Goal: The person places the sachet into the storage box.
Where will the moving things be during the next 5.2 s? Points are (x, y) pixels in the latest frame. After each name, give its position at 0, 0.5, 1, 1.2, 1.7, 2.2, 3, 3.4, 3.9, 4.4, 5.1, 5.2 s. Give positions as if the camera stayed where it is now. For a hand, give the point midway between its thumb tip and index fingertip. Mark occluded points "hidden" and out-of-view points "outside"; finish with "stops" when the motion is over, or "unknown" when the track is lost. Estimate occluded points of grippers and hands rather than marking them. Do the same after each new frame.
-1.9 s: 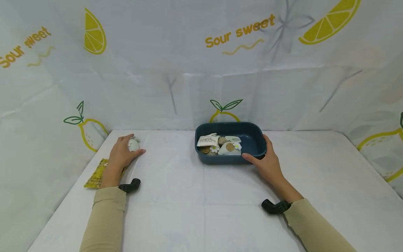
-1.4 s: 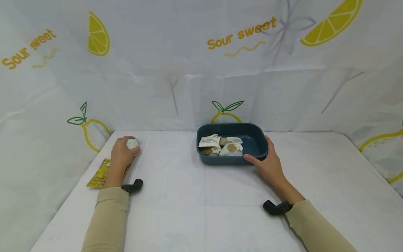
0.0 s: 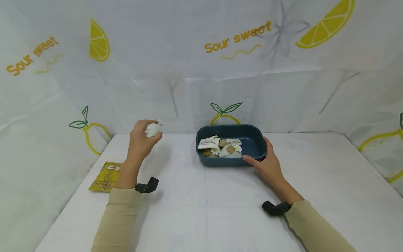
white drawstring sachet: (152, 130) (177, 120) (204, 119) (208, 120) (221, 128) (224, 135) (223, 136) (223, 136) (219, 138) stops
left hand: (163, 127) (187, 118) (215, 117) (221, 117) (232, 126) (234, 134) (231, 136) (231, 134) (221, 133) (191, 138) (140, 154) (139, 155)

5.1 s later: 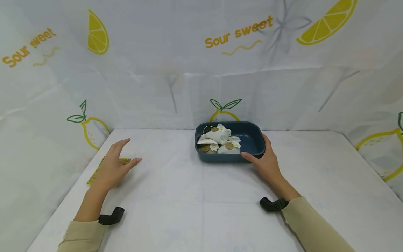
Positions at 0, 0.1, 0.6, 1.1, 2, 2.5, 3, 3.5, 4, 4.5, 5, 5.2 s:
yellow patterned sachet: (106, 171) (106, 171) (106, 171) (106, 171) (116, 169) (120, 166) (137, 160) (160, 148) (191, 139) (216, 135) (233, 134) (240, 134)
left hand: (139, 149) (137, 151) (128, 157) (126, 160) (126, 164) (132, 159) (149, 152) (171, 142) (202, 134) (227, 130) (246, 130) (253, 130)

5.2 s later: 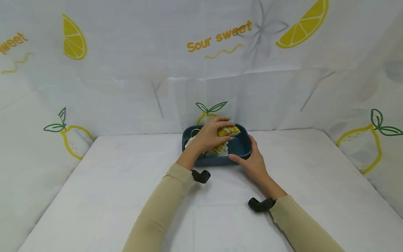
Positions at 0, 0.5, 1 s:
yellow patterned sachet: (224, 137) (232, 144) (236, 146)
left hand: (239, 132) (244, 143) (248, 146)

